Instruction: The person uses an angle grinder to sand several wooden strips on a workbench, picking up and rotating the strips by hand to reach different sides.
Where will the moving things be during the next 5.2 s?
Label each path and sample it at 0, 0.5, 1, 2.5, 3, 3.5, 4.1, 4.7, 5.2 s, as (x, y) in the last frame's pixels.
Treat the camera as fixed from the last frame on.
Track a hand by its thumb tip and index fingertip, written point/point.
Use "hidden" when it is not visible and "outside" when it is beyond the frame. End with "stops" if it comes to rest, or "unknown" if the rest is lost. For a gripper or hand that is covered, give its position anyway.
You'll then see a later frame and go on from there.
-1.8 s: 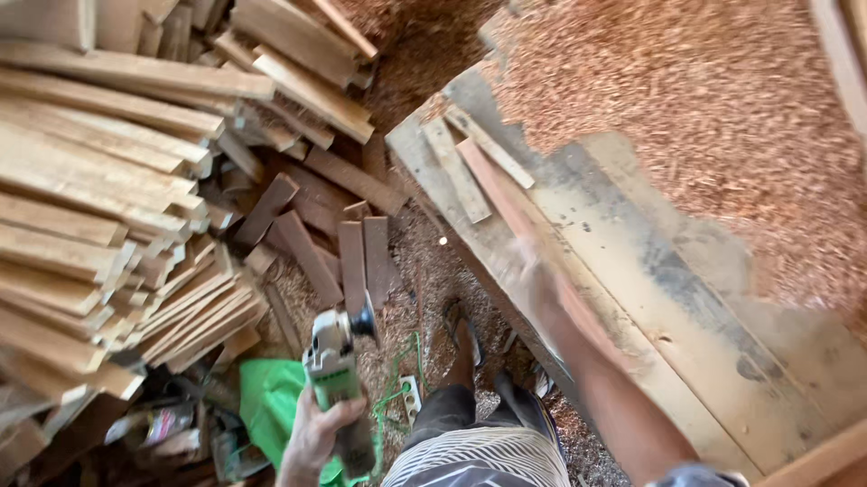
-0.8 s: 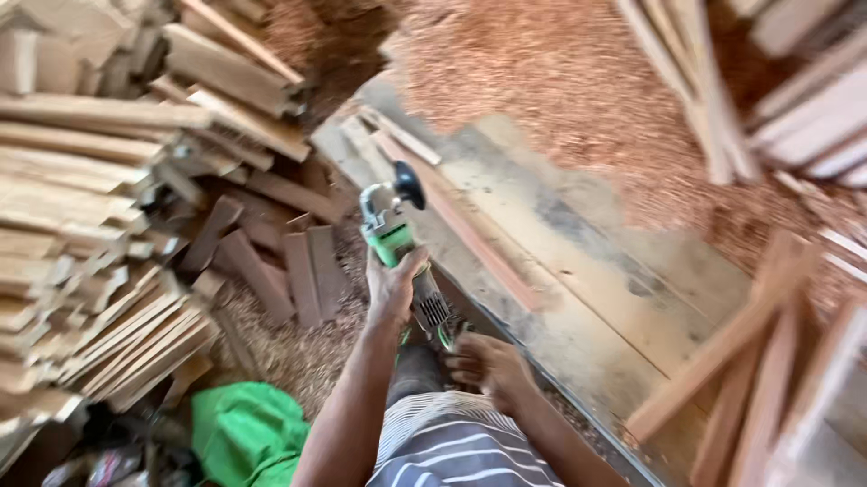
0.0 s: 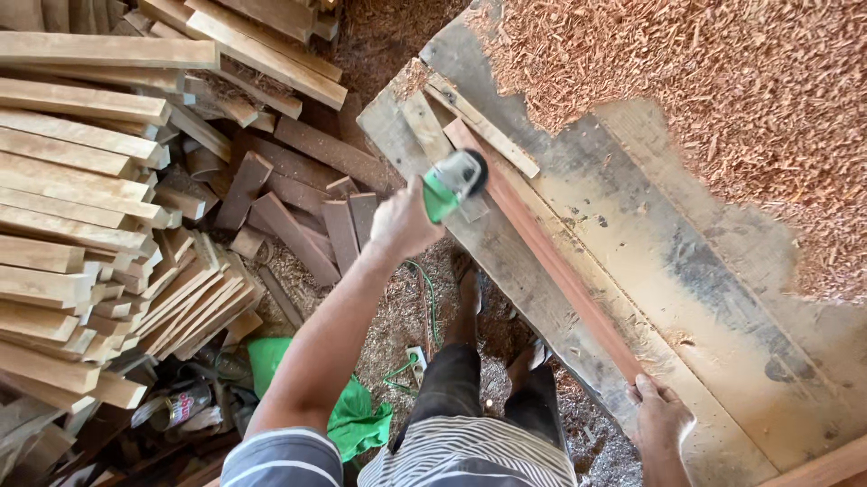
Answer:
green angle grinder: (442, 192) (440, 157) (553, 312) (535, 281) (576, 373) (567, 344) (604, 392) (633, 414) (512, 421)
reddish wooden strip: (549, 257) (555, 257) (554, 257) (569, 272) (560, 259) (554, 258) (548, 253) (548, 254) (544, 240)
left hand: (441, 220)/(419, 175) (432, 193)/(417, 151) (531, 332)/(533, 292) (544, 319)/(513, 280) (578, 417)/(556, 376) (563, 375)/(545, 337) (597, 425)/(583, 381) (611, 428)/(607, 395) (520, 461)/(492, 417)
right hand: (639, 379)/(641, 380) (644, 376)/(647, 377) (644, 377)/(645, 376) (640, 369)/(641, 365) (686, 277)/(687, 283) (518, 248)/(531, 211) (517, 248)/(533, 219) (514, 246)/(536, 218) (609, 287)/(626, 286)

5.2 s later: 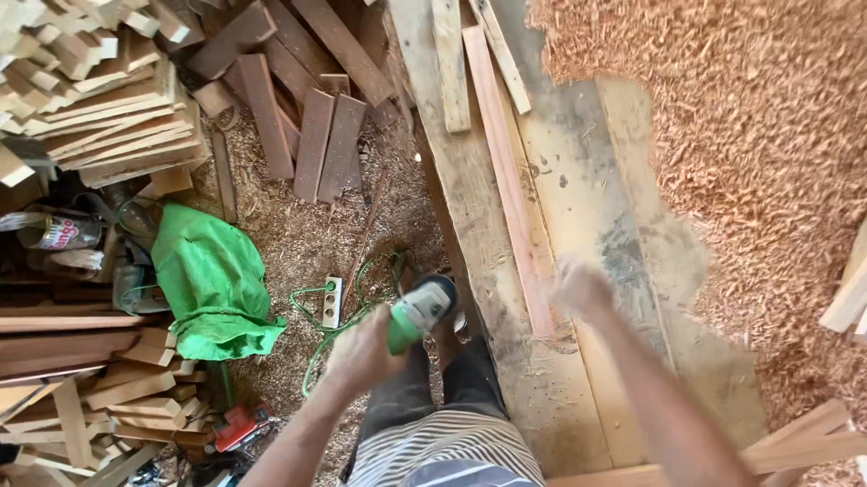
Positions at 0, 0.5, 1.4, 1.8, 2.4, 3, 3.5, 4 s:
green angle grinder: (409, 321) (379, 297) (412, 19) (435, 22) (484, 195) (444, 33) (495, 232) (477, 212)
reddish wooden strip: (508, 183) (501, 203) (507, 174) (499, 181) (498, 164) (503, 182) (494, 161) (502, 154)
left hand: (401, 357)/(392, 312) (395, 336)/(363, 300) (414, 57)/(393, 23) (418, 50)/(418, 1) (462, 215)/(468, 183) (434, 65)/(427, 26) (472, 258)/(480, 220) (460, 246)/(455, 209)
right hand: (546, 243)/(560, 256) (511, 337)/(511, 329) (536, 313)/(556, 292) (536, 318)/(547, 304) (534, 309)/(547, 304) (542, 311)/(553, 305) (539, 309)/(548, 308) (530, 120)/(548, 130)

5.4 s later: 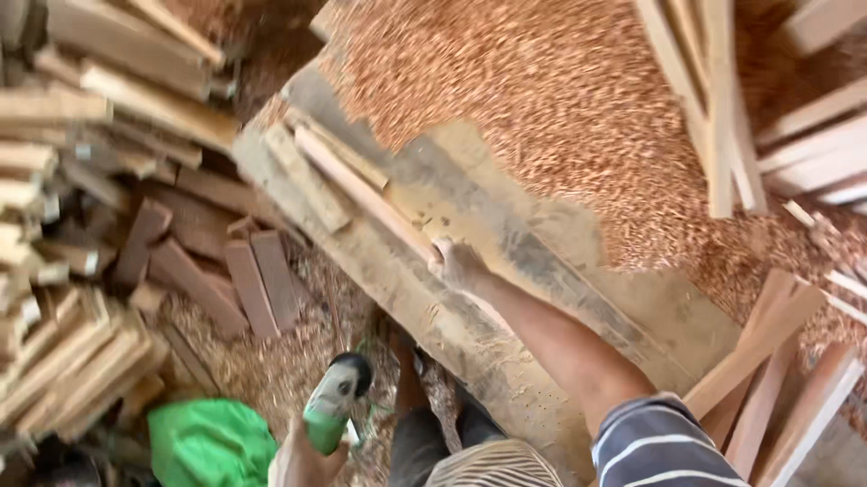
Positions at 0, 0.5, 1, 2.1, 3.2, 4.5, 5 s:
green angle grinder: (327, 417) hidden hidden (299, 390) (261, 171) (309, 193) (434, 347)
reddish wooden strip: (406, 233) (631, 224) (762, 70) (762, 70) hidden hidden hidden
reddish wooden strip: (745, 357) (745, 357) (745, 357) (502, 293) (415, 245) (412, 253) (399, 241)
right hand: (434, 263)/(438, 259) (673, 260)/(654, 270) (780, 321)/(816, 328) (522, 376)/(512, 365) (503, 349)/(505, 347) (508, 353)/(508, 348) (502, 346)/(505, 343)

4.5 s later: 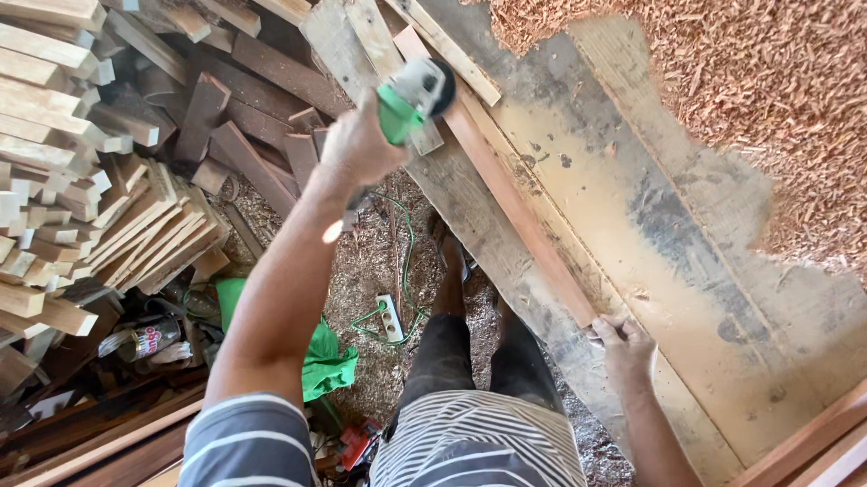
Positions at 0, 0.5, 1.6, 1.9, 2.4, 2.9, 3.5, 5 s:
green angle grinder: (402, 107) (525, 316) (557, 341) (521, 314) (539, 343) (441, 360) (365, 372) (286, 289)
reddish wooden strip: (501, 187) (493, 176) (505, 180) (497, 171) (502, 179) (500, 169) (480, 231) (430, 211)
left hand: (404, 153)/(382, 104) (500, 337)/(500, 295) (535, 354)/(534, 317) (517, 346)/(506, 306) (520, 357)/(520, 320) (446, 404)/(429, 359) (393, 410)/(349, 380) (325, 326)/(277, 301)
right hand: (597, 324)/(596, 318) (591, 315)/(594, 312) (451, 145)/(473, 114) (447, 144)/(474, 116) (449, 144)/(477, 118) (573, 235)/(584, 227) (530, 354)/(523, 340) (462, 371)/(474, 301)

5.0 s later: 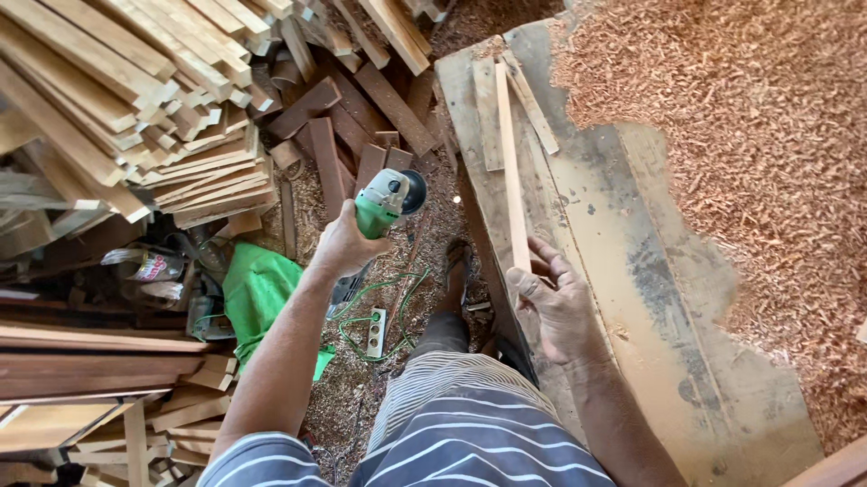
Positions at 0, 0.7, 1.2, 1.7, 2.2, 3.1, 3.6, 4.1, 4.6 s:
green angle grinder: (377, 210) (368, 220) (368, 225) (378, 225) (384, 225) (381, 219) (446, 95) (478, 91) (510, 222)
reddish wooden strip: (512, 176) (524, 196) (512, 204) (513, 204) (520, 201) (532, 195) (531, 182) (529, 183) (528, 171)
left hand: (392, 245)/(362, 219) (384, 259)/(355, 229) (385, 261)/(354, 232) (392, 262)/(364, 232) (397, 264)/(369, 232) (397, 256)/(370, 227) (447, 127)/(434, 102) (461, 115)/(466, 84) (484, 233)/(497, 208)
right hand: (505, 270)/(523, 237) (538, 277)/(511, 271) (525, 283)/(505, 278) (517, 317)/(527, 291) (511, 312)/(533, 278) (538, 311)/(551, 290) (558, 321)/(567, 304) (562, 326)/(571, 308) (556, 312)/(567, 302)

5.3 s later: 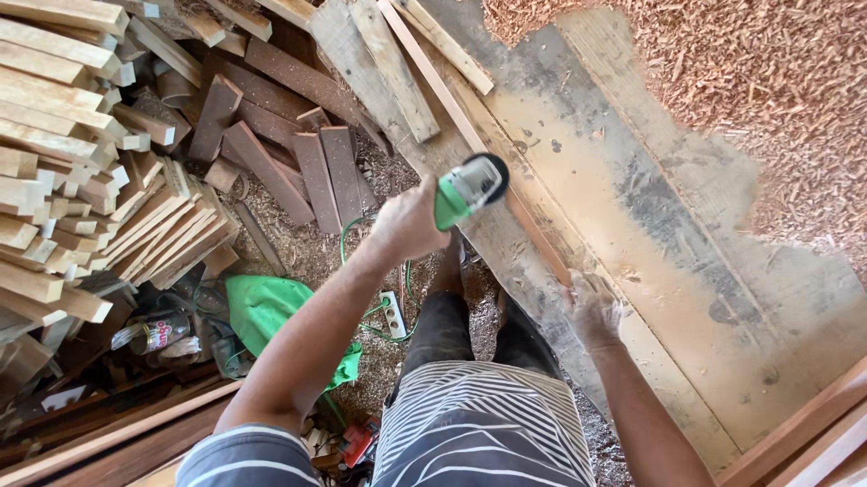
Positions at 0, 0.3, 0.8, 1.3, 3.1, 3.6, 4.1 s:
green angle grinder: (455, 198) (496, 278) (475, 226) (528, 302) hidden hidden hidden
reddish wooden strip: (474, 142) (482, 145) (477, 146) (488, 162) (861, 152) hidden hidden
pale wooden strip: hidden hidden hidden hidden outside outside (864, 479)
left hand: (441, 234)/(436, 192) (478, 305)/(474, 264) (464, 260)/(452, 219) (506, 320)/(508, 282) unknown
right hand: (562, 286)/(569, 276) (602, 265)/(605, 259) (450, 138)/(481, 141) (457, 142)/(478, 144) (840, 176)/(828, 170) outside outside

